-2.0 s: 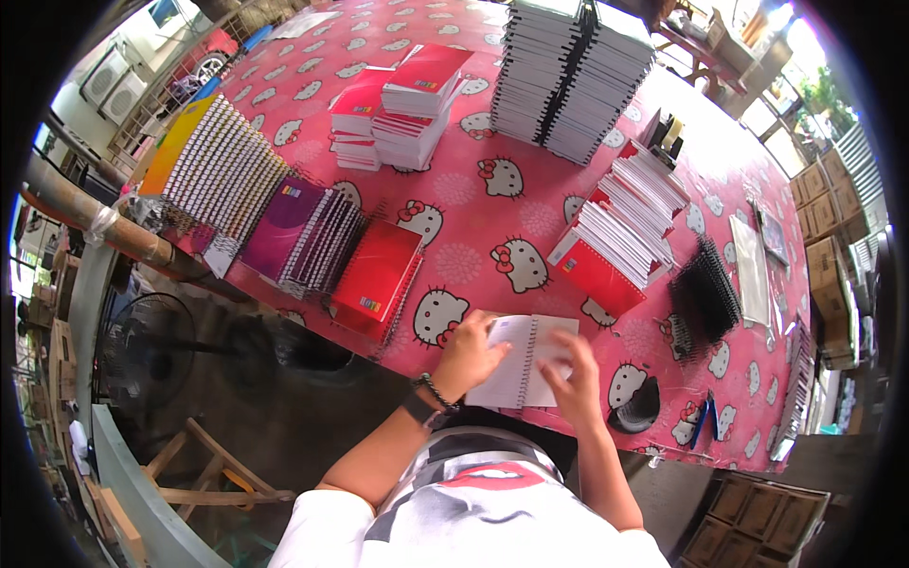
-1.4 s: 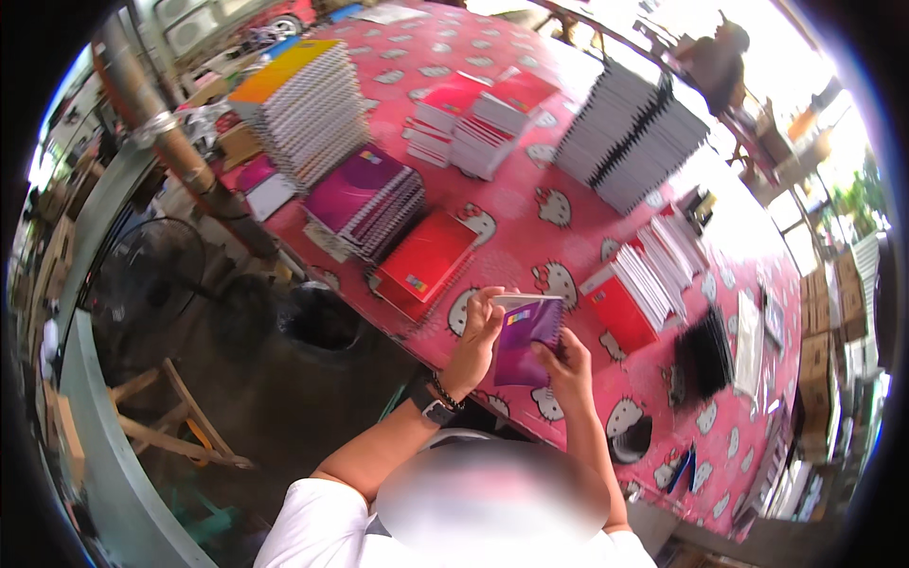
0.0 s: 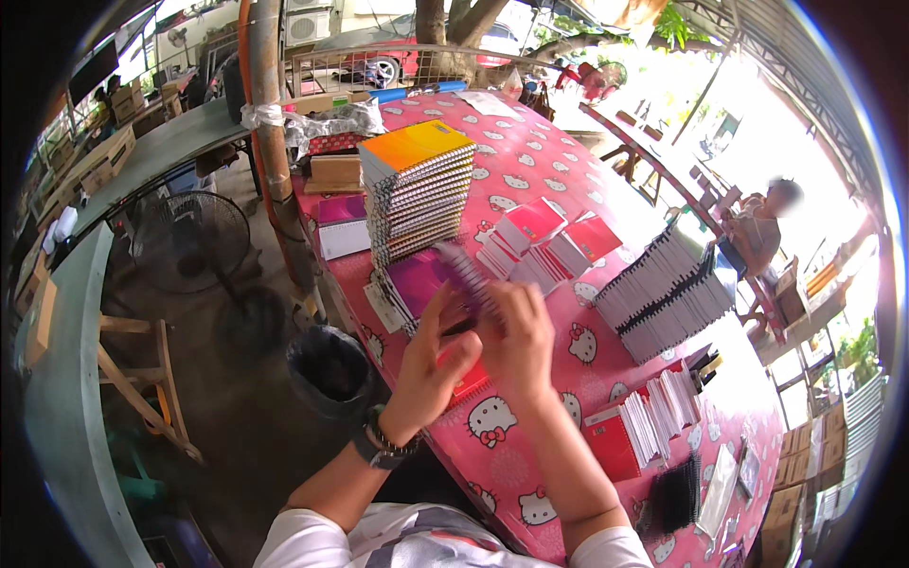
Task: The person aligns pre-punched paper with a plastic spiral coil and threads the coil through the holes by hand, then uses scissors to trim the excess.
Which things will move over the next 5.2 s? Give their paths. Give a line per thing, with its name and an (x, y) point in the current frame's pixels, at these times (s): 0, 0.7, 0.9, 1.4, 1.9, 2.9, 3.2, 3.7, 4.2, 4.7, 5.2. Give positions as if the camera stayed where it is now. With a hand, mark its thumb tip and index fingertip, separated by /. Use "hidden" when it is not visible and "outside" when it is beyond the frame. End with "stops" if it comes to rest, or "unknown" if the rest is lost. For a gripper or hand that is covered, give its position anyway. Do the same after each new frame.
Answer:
purple spiral notebook: (466, 284) (452, 269) (436, 276) (477, 215) (451, 264) stops
red-covered punched notebook: (611, 447) (611, 447) (611, 447) (611, 447) (611, 447) (611, 447) (611, 447) (611, 447) (611, 447) (611, 438) (566, 453)
left hand: (465, 329)/(455, 289) (466, 280)/(459, 249) (460, 300)/(456, 274) (504, 294)/(503, 296) (431, 313)/(450, 284) (436, 298)/(474, 277) (565, 506)/(583, 508) (541, 529)/(565, 520) (542, 517)/(570, 507) (567, 446)/(587, 411) (551, 447)/(566, 429)
right hand: (486, 320)/(491, 289) outside (557, 552)/(554, 543) (555, 536)/(559, 520) (548, 527)/(554, 517) (590, 541)/(591, 533) unknown

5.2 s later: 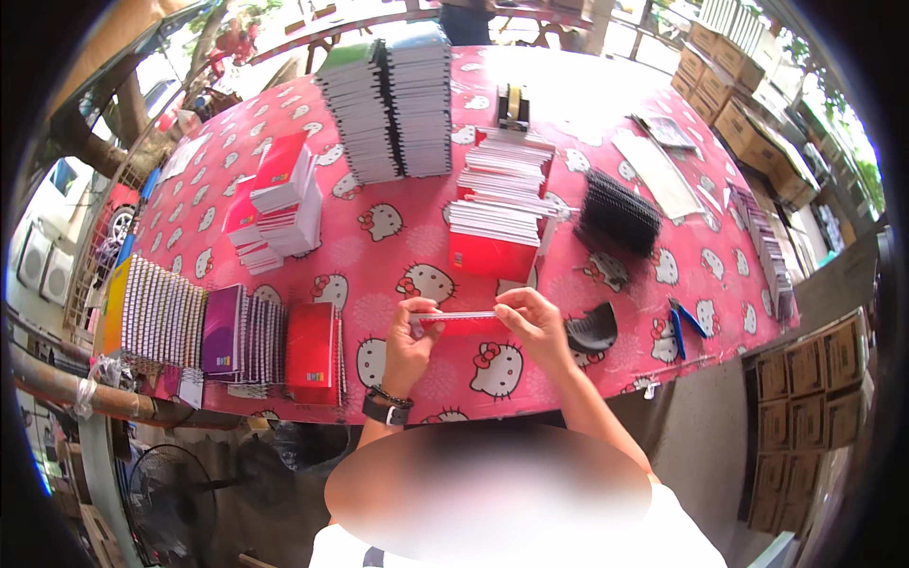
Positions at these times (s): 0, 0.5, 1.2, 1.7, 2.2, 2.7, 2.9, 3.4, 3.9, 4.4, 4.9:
red-covered punched notebook: (457, 318) (479, 330) (488, 349) (484, 344) (489, 348) (485, 355) (483, 358) (483, 362) (481, 364) (501, 364) (505, 364)
black spiral coil: hidden hidden (604, 246) (572, 350) (561, 356) (563, 382) (553, 395) (546, 393) (538, 392) (541, 373) (522, 369)
curved black rubber pad: (592, 328) (592, 328) (592, 328) (592, 328) (592, 328) (592, 328) (568, 312) (553, 378) (527, 366) (519, 338) (511, 326)
left hand: (444, 328)/(434, 303) (479, 342)/(493, 323) (509, 356)/(511, 344) (514, 354)/(515, 345) (525, 363)/(524, 347) (531, 379)/(529, 361) (532, 379)/(528, 362) (504, 383)/(493, 367) (506, 372)/(458, 321) (504, 372)/(470, 351) (504, 371)/(474, 349)
right hand: (495, 310)/(499, 305) (570, 259)/(571, 254) (593, 241)/(596, 230) (552, 355)/(550, 340) (548, 361)/(539, 334) (573, 349)/(594, 317) (565, 328)/(590, 315) (592, 383)/(559, 368) (552, 373)/(535, 362) (539, 358)/(525, 346) (512, 341)/(512, 320)

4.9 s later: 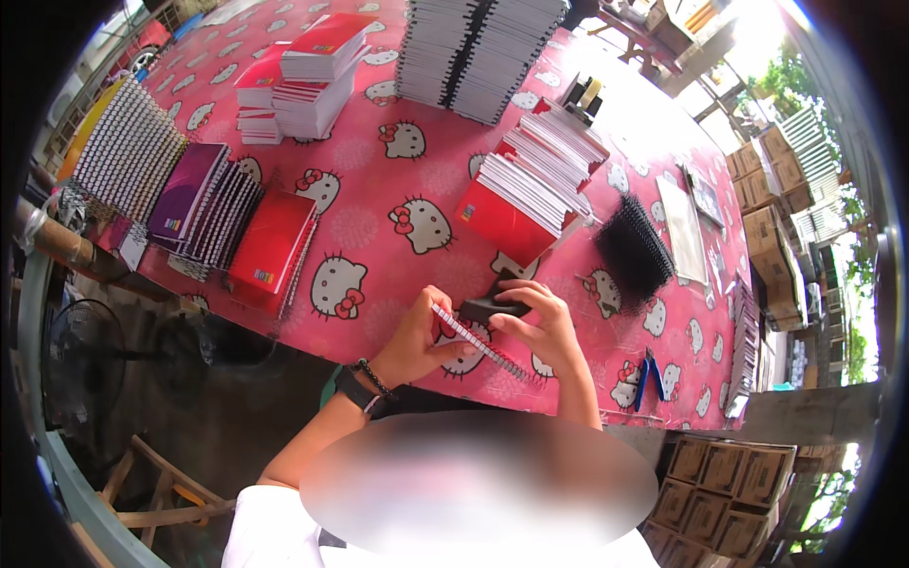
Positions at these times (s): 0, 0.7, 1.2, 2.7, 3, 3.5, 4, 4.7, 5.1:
red-covered punched notebook: (476, 341) (491, 347) (459, 341) (283, 239) stops
red-covered punched notebook: (504, 223) (504, 223) (504, 223) (434, 311) (441, 328) (444, 330) (429, 329) (434, 344) (436, 344)
black spiral coil: (490, 352) (511, 335) (469, 328) (309, 255) stops
black spiral coil: hidden hidden hidden (603, 278) (610, 293) (603, 300) (516, 317) (516, 374) (510, 378)
curved black rubber pad: (493, 302) (517, 299) stops
left hand: (470, 347)/(449, 312) (483, 337)/(483, 324) (451, 321)/(452, 308) (454, 327)/(465, 322) (467, 350)/(473, 339) (477, 343)/(482, 334) (468, 347)/(477, 338) (460, 366)/(473, 354) (460, 365)/(474, 352)
right hand: (493, 320)/(500, 298) (496, 341)/(509, 319) (463, 347)/(477, 307) (592, 281)/(606, 272) (609, 288)/(614, 285) (592, 303)/(603, 294) (505, 321)/(526, 283) (513, 384)/(510, 365) (514, 385)/(505, 367)

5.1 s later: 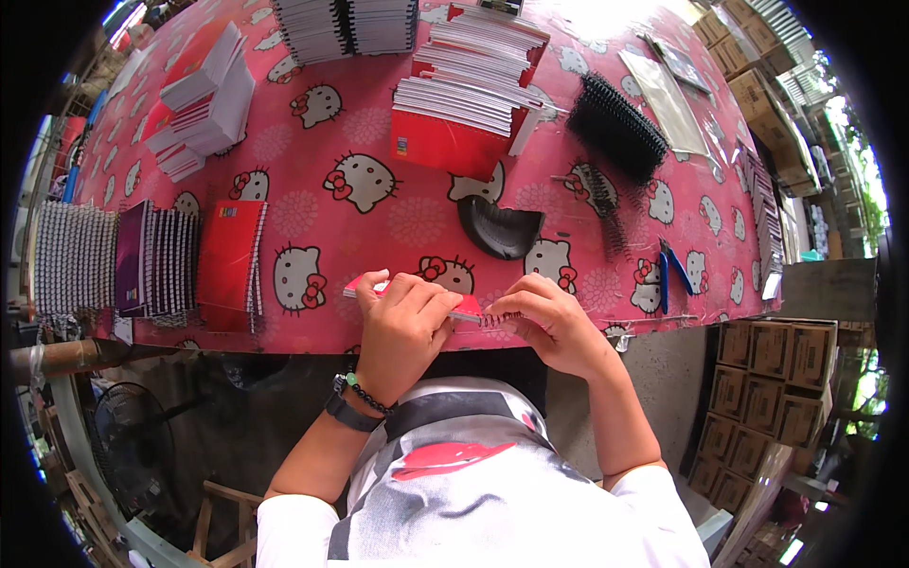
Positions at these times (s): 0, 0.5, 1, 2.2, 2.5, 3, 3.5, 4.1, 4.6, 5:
red-covered punched notebook: (415, 302) (422, 300) (417, 301) (440, 314) (459, 328) (461, 308) (458, 308) (485, 301) (469, 305) (465, 319)
black spiral coil: (504, 318) (519, 311) (495, 350) hidden hidden (495, 331) (499, 316) (503, 295) (493, 288) (473, 299)
curved black rubber pad: (500, 229) (500, 229) (500, 235) (510, 324) (512, 308) (529, 332) (495, 311) (519, 245) stops
left hand: (446, 318)/(454, 301) (492, 324)/(480, 308) (452, 321)/(445, 306) (454, 321)/(403, 245) (449, 320)/(439, 298) (452, 315)/(438, 293) (456, 318)/(439, 295) (476, 297)/(464, 278) (461, 287)/(456, 276) (459, 297)/(454, 284)
right hand: (513, 323)/(494, 308) (528, 248)/(539, 226) (498, 270)/(508, 213) (539, 351)/(505, 315) (546, 340)/(505, 303) (552, 353)/(519, 310) (516, 327)/(497, 292) (474, 309)/(477, 269) (480, 285)/(481, 261) (467, 298)/(476, 276)

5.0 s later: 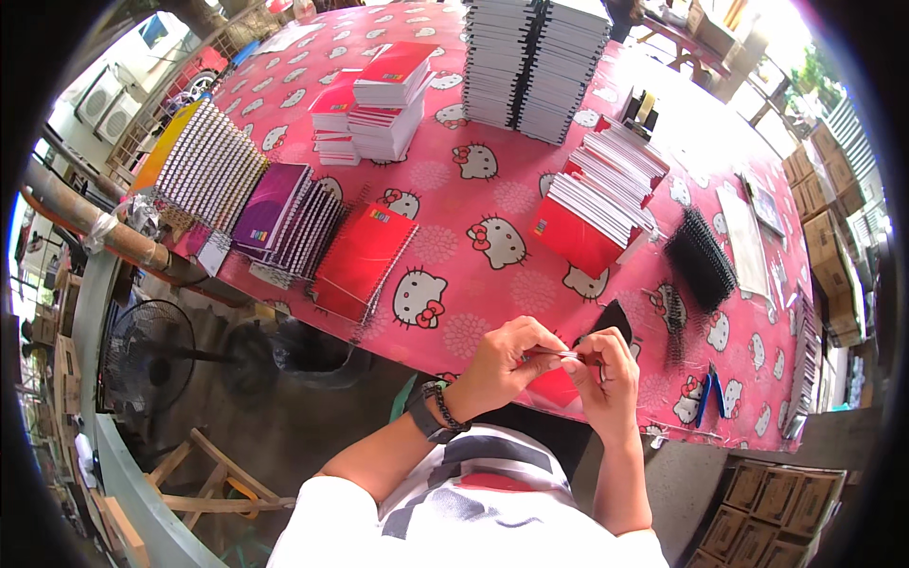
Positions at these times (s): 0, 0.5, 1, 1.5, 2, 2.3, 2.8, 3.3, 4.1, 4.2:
red-covered punched notebook: (558, 376) (368, 242) (363, 253) stops
red-covered punched notebook: (574, 237) (574, 237) (549, 253) (528, 342) (527, 337) (530, 340) stops
black spiral coil: (579, 359) (474, 307) (389, 265) stops
black spiral coil: hidden hidden hidden (667, 301) (630, 338) (613, 371) (604, 371) (594, 375) (596, 395) (597, 395)
left hand: (558, 359)/(558, 348) (345, 260)/(337, 255) (490, 299)/(492, 264) (540, 353)/(559, 342) (545, 354)/(557, 342) (548, 356)/(558, 345) (553, 354)/(560, 343) (565, 373)/(579, 359) (574, 379)/(573, 363) (576, 380)/(574, 362)
right hand: (564, 361)/(578, 347) (602, 293)/(617, 264) (581, 282)/(581, 271) (655, 297)/(670, 292) (618, 341)/(613, 319) (594, 377)/(593, 358) (593, 375)/(592, 354) (588, 375)/(589, 363) (690, 376)/(728, 368) (694, 385)/(734, 380)

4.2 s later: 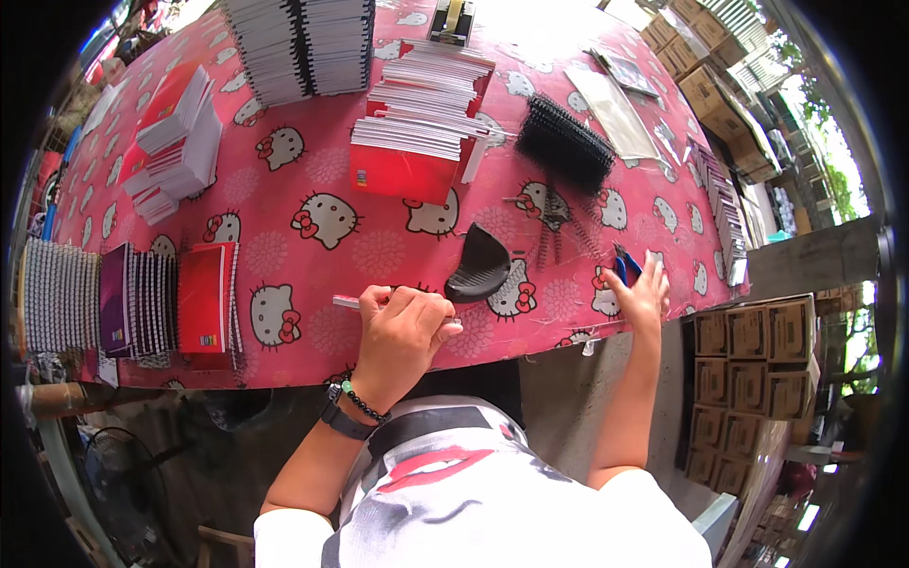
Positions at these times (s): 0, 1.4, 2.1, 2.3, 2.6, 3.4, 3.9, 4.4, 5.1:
red-covered punched notebook: (396, 311) (397, 312) (396, 332) (389, 330) (392, 332) (386, 336) (400, 338) (412, 341) (423, 338)
black spiral coil: (490, 335) (483, 282) (498, 357) (484, 350) (465, 357) (452, 354) (444, 353) (431, 345) (438, 321)
curved black rubber pad: (477, 266) (477, 266) (477, 266) (477, 266) (481, 308) (438, 325) (418, 318) (405, 296) (436, 256)
blue-handled cutters: (625, 266) (540, 328) (567, 237) stops
left hand: (460, 328)/(448, 311) (455, 307)/(448, 294) (453, 349)/(447, 334) (450, 353)/(440, 340) (418, 350)/(412, 337) (432, 357)/(408, 287) (408, 350)/(373, 325) (413, 347)/(375, 321) (430, 335)/(404, 308)
right hand: (608, 273)/(651, 253) (516, 327)/(530, 314) (560, 256)/(582, 226) (483, 297)/(488, 242) (512, 353)/(474, 303) (451, 361)/(449, 317) (439, 357)/(426, 307) (411, 326)/(419, 281) (412, 338)/(406, 306)

